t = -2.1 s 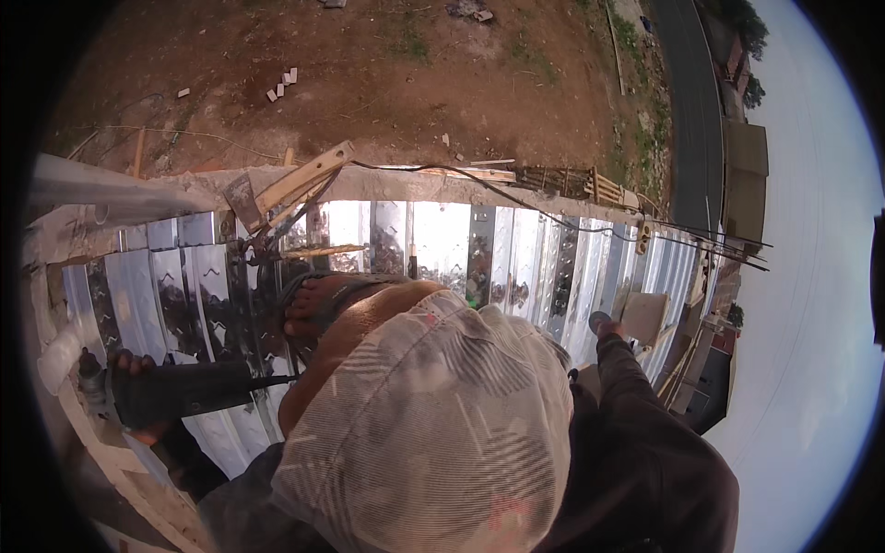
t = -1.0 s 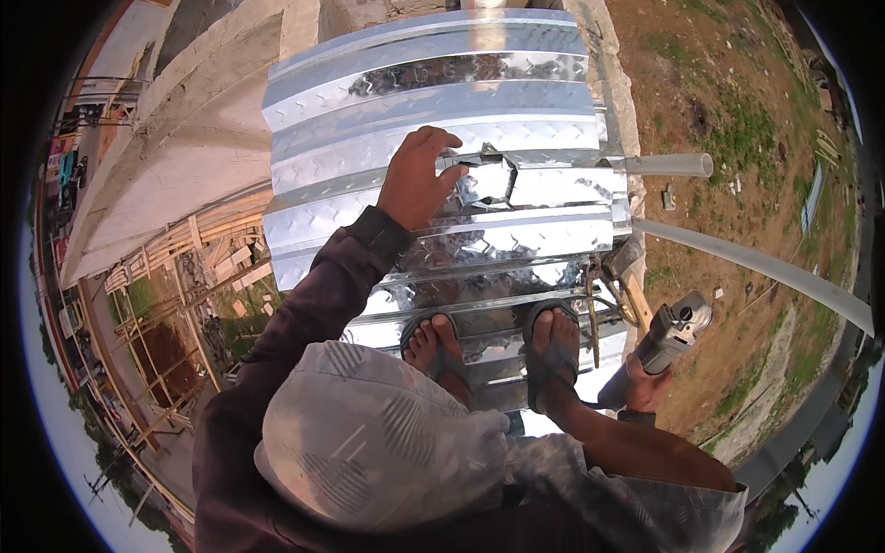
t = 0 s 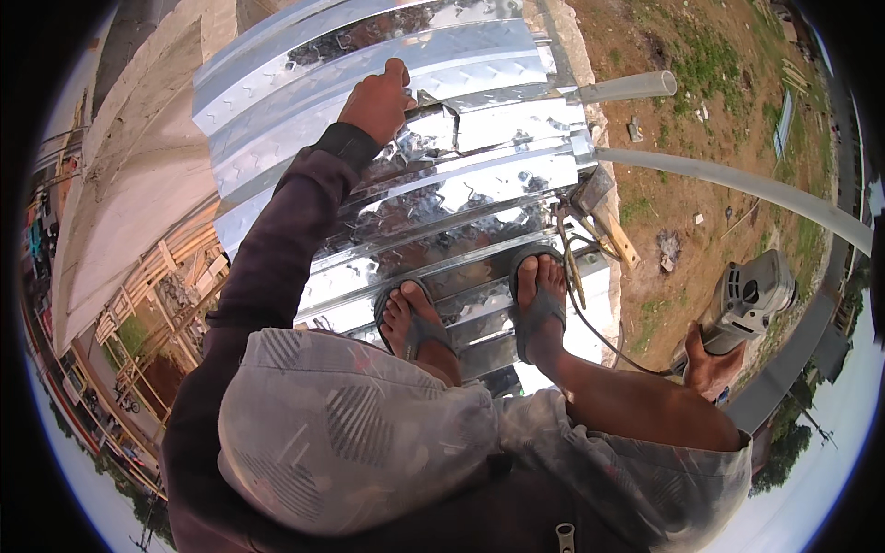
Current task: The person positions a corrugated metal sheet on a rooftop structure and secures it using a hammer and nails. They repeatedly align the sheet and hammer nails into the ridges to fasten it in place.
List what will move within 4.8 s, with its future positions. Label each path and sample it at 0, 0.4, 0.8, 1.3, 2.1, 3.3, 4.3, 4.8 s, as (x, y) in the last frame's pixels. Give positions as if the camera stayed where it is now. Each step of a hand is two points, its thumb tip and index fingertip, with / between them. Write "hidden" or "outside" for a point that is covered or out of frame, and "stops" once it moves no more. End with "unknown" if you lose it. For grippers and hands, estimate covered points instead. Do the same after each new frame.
long-handled pincers: (571, 249) (571, 249) (571, 249) (570, 241) (574, 205) (449, 118) (467, 112) (447, 114)
left hand: (412, 101)/(402, 84) (411, 114)/(398, 89) (230, 155)/(210, 177) (234, 155)/(232, 185) (205, 196)/(187, 193) (183, 186)/(200, 202) (172, 199)/(189, 215) (166, 209)/(176, 219)
right hand: (691, 326)/(726, 313) (527, 285)/(532, 258) (525, 263)/(529, 256) (565, 255)/(582, 228) (573, 223)/(575, 215) (506, 126)/(489, 111) (524, 135)/(494, 101) (513, 89)/(488, 87)

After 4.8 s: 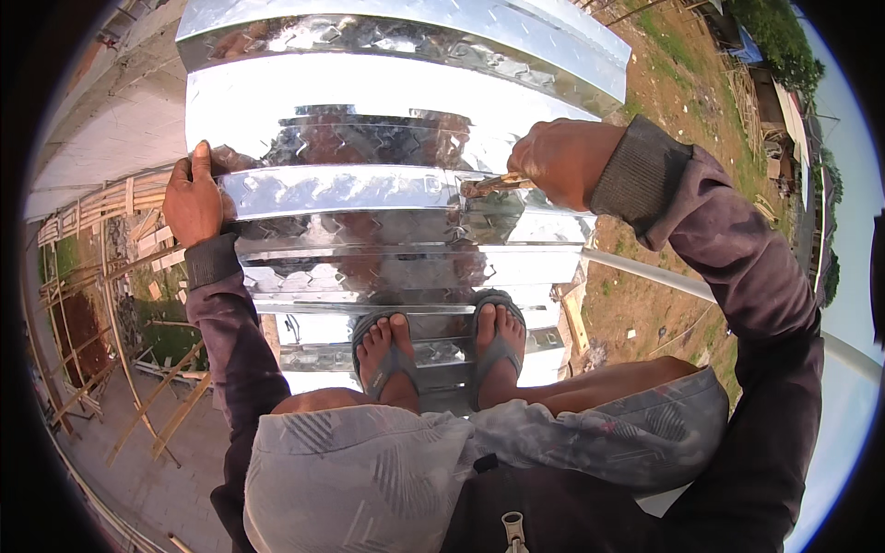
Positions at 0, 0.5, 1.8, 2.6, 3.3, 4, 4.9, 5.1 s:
corrugated metal sheet with a cut hole: (394, 166) (389, 163) (402, 164) (410, 170) (412, 164) (412, 143) outside outside
long-handled pincers: (498, 184) (530, 255) (542, 216) (502, 198) (488, 215) (611, 212) (652, 33) (631, 29)
left hand: (202, 142)/(199, 160) (197, 148)/(196, 167) (238, 131)/(232, 155) (258, 137)/(265, 161) (259, 136)/(264, 162) (173, 149)/(184, 165) outside outside
right hand: (552, 184)/(531, 175) (534, 280)/(518, 245) (551, 263)/(554, 216) (519, 229)/(524, 198) (508, 247)/(516, 211) (577, 223)/(595, 230) (613, 45)/(623, 56) (598, 42)/(607, 53)

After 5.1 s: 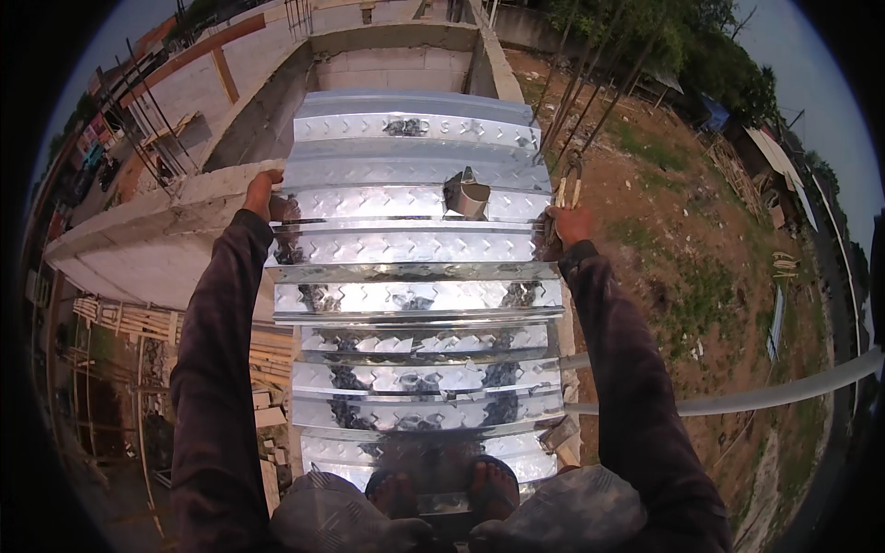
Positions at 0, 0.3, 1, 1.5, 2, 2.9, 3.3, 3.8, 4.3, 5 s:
corrugated metal sheet with a cut hole: (415, 198) (417, 201) (419, 217) (417, 220) (403, 215) (410, 230) (411, 239) (411, 234) (411, 214) (423, 245)
long-handled pincers: (568, 185) (570, 186) (537, 278) (431, 431) stops
left hand: (277, 171)/(284, 174) (283, 181)/(288, 185) (278, 193)/(280, 183) (278, 192)/(281, 182) (258, 177)/(264, 169) (266, 189)/(273, 181) (269, 190)/(276, 181) (262, 189)/(270, 182) (275, 191)/(279, 187) (260, 211)/(263, 204)
right hand: (547, 210)/(558, 216) (545, 207)/(555, 214) (544, 324)/(540, 318) (457, 424)/(453, 402) (443, 369)/(445, 359) (529, 377)/(523, 366) (477, 408)/(469, 396) (531, 405)/(531, 396) (528, 379)/(533, 362) (570, 259)/(568, 277)

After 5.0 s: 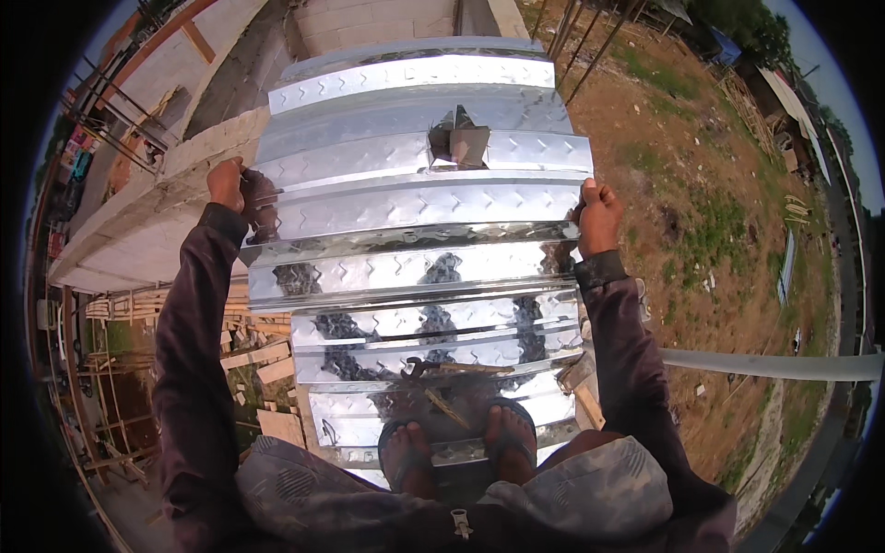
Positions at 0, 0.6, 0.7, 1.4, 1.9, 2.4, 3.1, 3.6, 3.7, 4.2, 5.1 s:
corrugated metal sheet with a cut hole: (415, 166) (430, 213) (428, 213) (429, 233) (430, 229) (435, 225) (399, 226) (394, 117) (385, 115) (415, 131) (396, 123)
long-handled pincers: (442, 379) (442, 379) (442, 379) (439, 384) (439, 397) (538, 392) hidden hidden hidden hidden hidden
left hand: (234, 161)/(238, 154) (246, 217)/(250, 211) (248, 216)/(252, 210) (256, 222)/(259, 214) (267, 219)/(276, 230) (256, 248)/(274, 266) (213, 281)/(225, 283) (174, 183)/(186, 191) (189, 161)/(203, 168) (255, 178)/(266, 186) (243, 162)/(242, 170)
right hand: (585, 174)/(583, 194) (592, 262)/(586, 273) (585, 259)/(583, 269) (452, 418)/(449, 385) (443, 411)/(442, 399) (553, 404)/(556, 382) (563, 255)/(568, 246) (549, 119)/(546, 124) (555, 118)/(554, 125) (563, 129)/(573, 137) (541, 119)/(546, 128)

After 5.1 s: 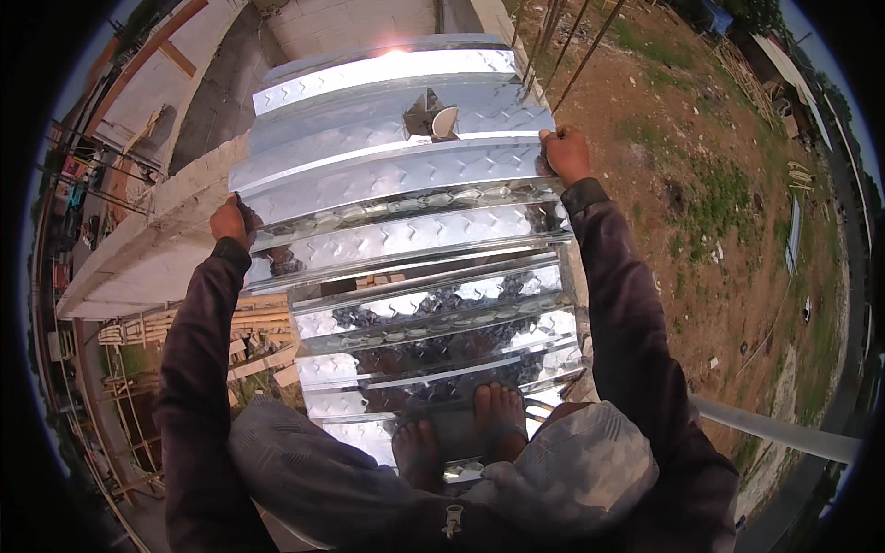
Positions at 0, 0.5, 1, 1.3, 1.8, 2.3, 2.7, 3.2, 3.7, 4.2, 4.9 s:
corrugated metal sheet with a cut hole: (394, 149) (411, 147) (403, 141) (398, 138) (421, 146) (416, 145) (419, 146) (401, 147) (409, 148) (413, 153) (419, 150)
left hand: (245, 195)/(245, 202) (245, 191)/(255, 204) (243, 185)/(253, 201) (240, 185)/(247, 203) (248, 182)/(257, 200) (248, 189)/(257, 210) (253, 193)/(262, 215) (244, 206)/(256, 227) (247, 205)/(259, 226) (247, 217)/(258, 238) (233, 190)/(251, 208)
right hand: (547, 136)/(553, 144) (562, 137)/(562, 159) (564, 137)/(563, 160) (565, 145)/(563, 167) (561, 142)/(558, 161) (563, 135)/(563, 159) (570, 134)/(571, 160) (578, 144)/(574, 168) (580, 145)/(575, 171) (583, 156)/(575, 181) (567, 159)/(562, 180)

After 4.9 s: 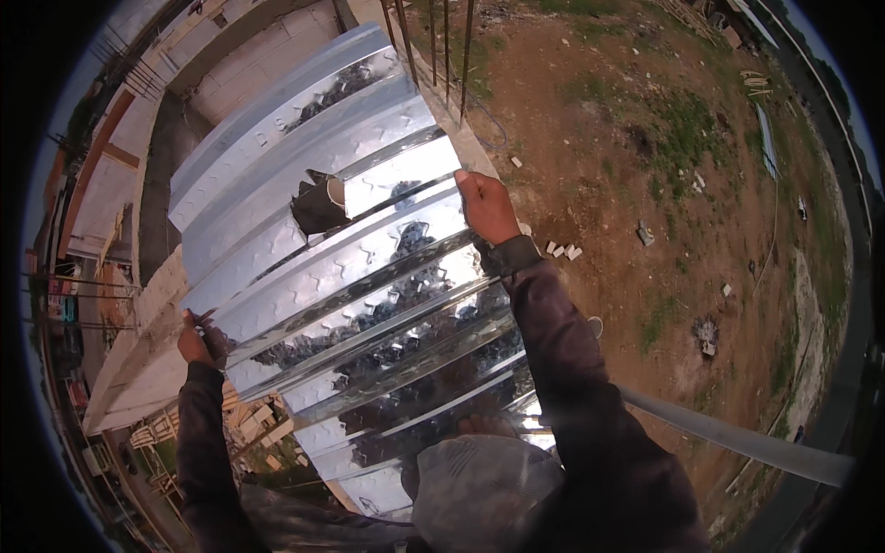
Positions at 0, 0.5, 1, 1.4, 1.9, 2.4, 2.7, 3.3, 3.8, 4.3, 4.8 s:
angle grinder: hidden hidden hidden hidden hidden hidden (572, 536) (571, 517) (574, 523) hidden hidden
corrugated metal sheet with a cut hole: (318, 221) (321, 228) (319, 232) (323, 222) (327, 221) (303, 213) (299, 204) (293, 199) (287, 191) (303, 213) (334, 212)
left hand: (184, 311)/(206, 320) (187, 308)/(206, 315) (189, 311)/(209, 314) (192, 314)/(212, 320) (185, 305)/(206, 314) (179, 300)/(194, 310) (177, 290)/(189, 298) (179, 278)/(187, 289) (179, 273)/(186, 287) (181, 294)/(199, 306) (196, 288)/(213, 304)
right hand: (461, 173)/(468, 195) (523, 368)/(522, 367) (511, 217)/(513, 215) (501, 248)/(500, 246) (541, 411)/(545, 396) (547, 442)/(558, 429) (581, 451)/(584, 446) (557, 527)/(583, 517) (568, 527)/(589, 528) (548, 505)/(546, 506) (623, 444)/(623, 443)

